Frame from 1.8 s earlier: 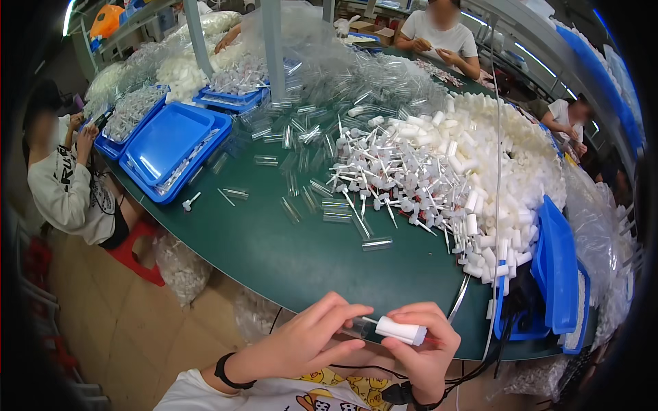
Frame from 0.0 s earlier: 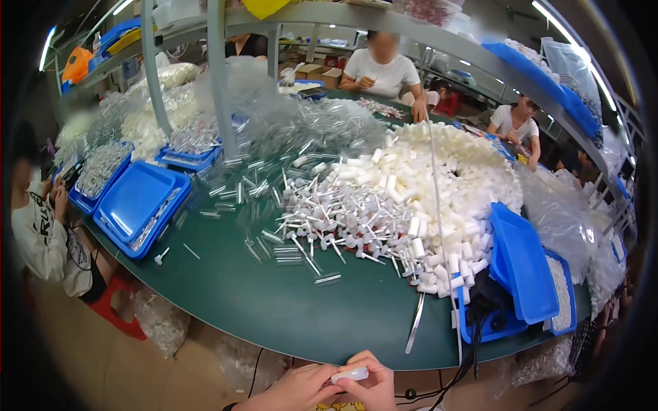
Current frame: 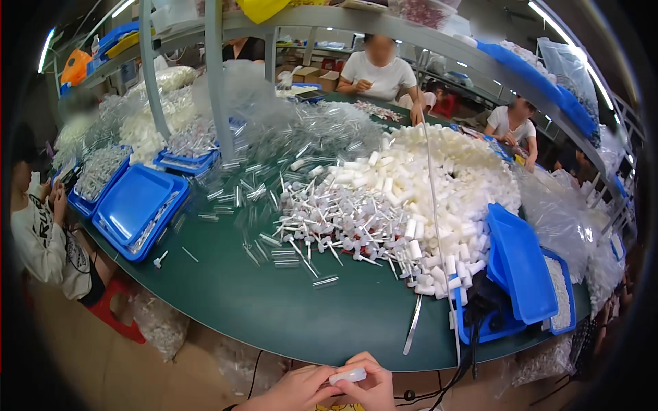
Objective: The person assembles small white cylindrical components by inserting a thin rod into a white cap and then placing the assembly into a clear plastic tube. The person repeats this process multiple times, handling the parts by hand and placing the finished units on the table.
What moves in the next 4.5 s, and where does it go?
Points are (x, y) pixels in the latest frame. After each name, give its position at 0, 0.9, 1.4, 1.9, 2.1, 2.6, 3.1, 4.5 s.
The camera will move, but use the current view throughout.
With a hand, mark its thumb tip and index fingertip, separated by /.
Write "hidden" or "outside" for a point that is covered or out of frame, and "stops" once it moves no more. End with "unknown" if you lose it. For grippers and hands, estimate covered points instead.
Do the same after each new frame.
white cylinder with capped rod inserted: (349, 376) (353, 391) (350, 387) (351, 388) (350, 386) (345, 391) (344, 392) (339, 377)
left hand: (335, 389)/(336, 376) (353, 402)/(349, 391) (356, 393)/(356, 379) (355, 392)/(364, 379) (354, 393)/(361, 387) (344, 379)/(355, 393) (343, 395)/(354, 396) (350, 379)/(355, 382)
right hand: (338, 383)/(340, 373) (346, 389)/(343, 389) (367, 379)/(346, 379) (365, 383)/(337, 382) (361, 380)/(335, 378) (351, 385)/(322, 381) (359, 390)/(333, 378) (338, 387)/(336, 374)

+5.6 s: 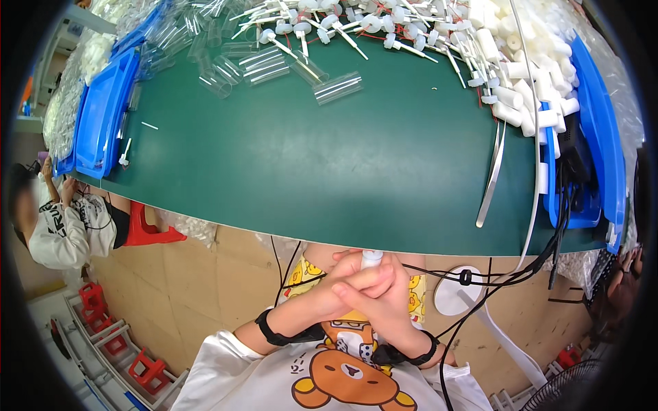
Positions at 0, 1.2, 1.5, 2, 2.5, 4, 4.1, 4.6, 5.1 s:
clear plastic tube: (337, 87) (337, 87) (337, 87) (337, 87) (337, 87) (365, 134) (360, 138) (391, 169) (396, 174)
thin white rod with cap and red wires: hidden hidden hidden hidden hidden (488, 96) (491, 106) (487, 160) (452, 181)
clear plastic bag of white parts: (278, 245) (278, 245) (281, 233) (274, 237) (268, 241) (221, 276) stops
left hand: (384, 266)/(370, 278) (323, 224)/(324, 213) (291, 228)/(288, 217) (252, 270)/(242, 241) (264, 270)/(259, 246) (361, 148)/(357, 84) (363, 153)/(356, 87) (396, 187)/(399, 140) (399, 188)/(399, 154)
right hand: (337, 290)/(354, 250) (348, 287)/(356, 268) (344, 289)/(351, 272) outside/(226, 410) (416, 305)/(433, 292) (477, 131)/(487, 108) (482, 134)/(492, 102) (500, 175)/(522, 162) (473, 179)/(469, 148)

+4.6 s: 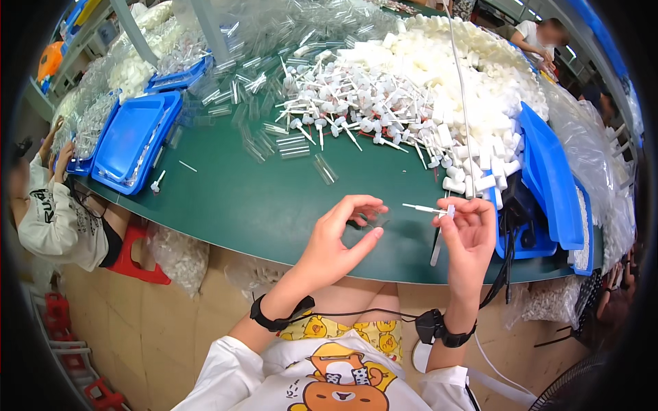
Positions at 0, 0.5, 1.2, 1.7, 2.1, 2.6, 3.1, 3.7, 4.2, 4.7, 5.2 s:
clear plastic tube: (373, 219) (377, 223) (382, 230) stops
thin white rod with cap and red wires: (434, 211) (414, 229) hidden hidden (455, 193) (454, 194) (460, 197) (453, 227) (409, 329) (402, 325) (398, 326)
white plastic cylinder: hidden hidden hidden hidden hidden (450, 176) (452, 177) (436, 195) (374, 299) (358, 299) (357, 304)
left hand: (376, 234)/(378, 203) (378, 234)/(379, 211) (386, 244)/(383, 217) unknown
right hand: (443, 219)/(457, 209) (428, 227)/(425, 207) (463, 197)/(461, 191) (447, 201)/(445, 196) (455, 194)/(452, 192) (456, 195)/(452, 189) (462, 199)/(456, 193) (457, 232)/(445, 222) (412, 334)/(394, 321) (404, 333)/(389, 314) (409, 332)/(408, 304)

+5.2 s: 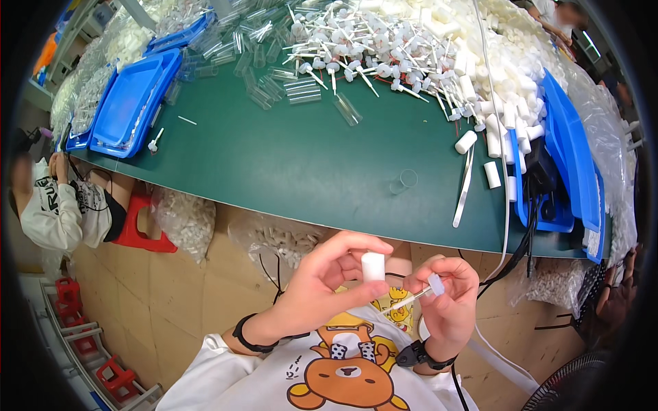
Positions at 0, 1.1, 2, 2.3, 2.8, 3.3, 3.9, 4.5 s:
thin white rod with cap and red wires: (419, 294) (409, 283) (416, 289) (406, 285) (409, 276) (414, 283) (413, 278) (409, 278)
white plastic cylinder: (373, 267) (391, 276) (394, 265) (392, 264) (397, 269) (402, 276) (401, 274) (397, 274)
left hand: (379, 289)/(384, 247) (388, 289)/(404, 253) (389, 277)/(405, 243) (385, 278)/(403, 242) (392, 283)/(407, 248) (395, 291)/(413, 252) (393, 288)/(411, 250) (389, 288)/(411, 249)
right hand: (431, 302)/(431, 269) (387, 297)/(407, 270) (396, 306)/(411, 275) (386, 301)/(402, 271) (389, 289)/(404, 265) (396, 296)/(412, 275) (392, 291)/(412, 268) (391, 292)/(409, 267)

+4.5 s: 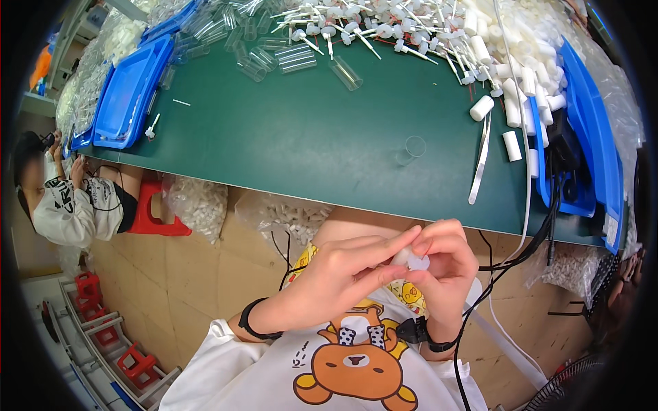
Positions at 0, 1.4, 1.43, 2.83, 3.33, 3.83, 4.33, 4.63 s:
thin white rod with cap and red wires: (417, 262) (418, 255) (418, 256) (417, 266) (424, 269) (424, 267) (433, 274) (441, 274)
white plastic cylinder: (404, 258) (409, 266) (408, 267) (406, 278) (407, 277) (414, 270) (412, 275) (419, 274)
left hand: (395, 273)/(420, 229) (398, 280)/(414, 223) (399, 281)/(414, 222) (402, 287)/(411, 247) (408, 288)/(403, 270) (403, 279)/(404, 268) (410, 290)/(412, 260) (413, 294)/(421, 264)
right hand: (397, 277)/(417, 250) (428, 254)/(414, 238) (427, 256)/(412, 239) (416, 276)/(414, 253) (417, 284)/(420, 254) (414, 285)/(422, 249) (408, 292)/(421, 262) (417, 283)/(426, 266)

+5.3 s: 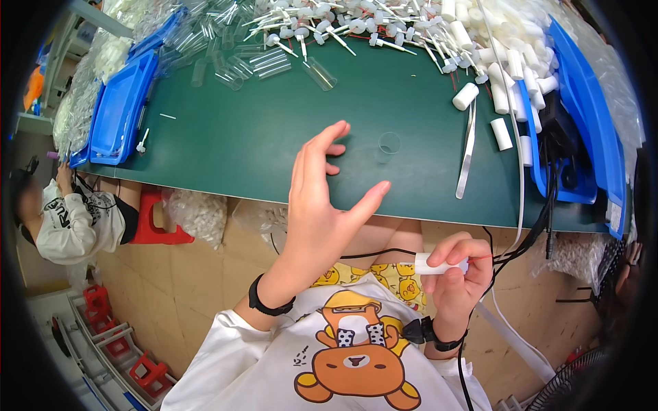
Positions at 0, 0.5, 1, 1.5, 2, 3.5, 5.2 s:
clear plastic tube: (388, 147) (400, 193) (412, 257) (414, 260) (408, 266) hidden hidden
thin white rod with cap and red wires: (461, 264) (483, 257) (483, 271) (466, 276) (455, 271) (417, 271) (380, 245)
white plastic cylinder: (437, 264) (460, 253) (455, 266) (441, 264) (429, 267) (405, 275) (381, 250)
left hand: (376, 183)/(345, 134) (391, 201)/(396, 175) (398, 272)/(423, 239) (413, 283)/(434, 237) (409, 281)/(410, 258) (410, 289)/(407, 261) (388, 252)/(394, 252)
right hand: (451, 272)/(448, 257) (481, 267)/(476, 249) (475, 283)/(473, 262) (448, 279)/(456, 265) (435, 273)/(441, 263) (420, 275)/(393, 257) (364, 262)/(369, 238)

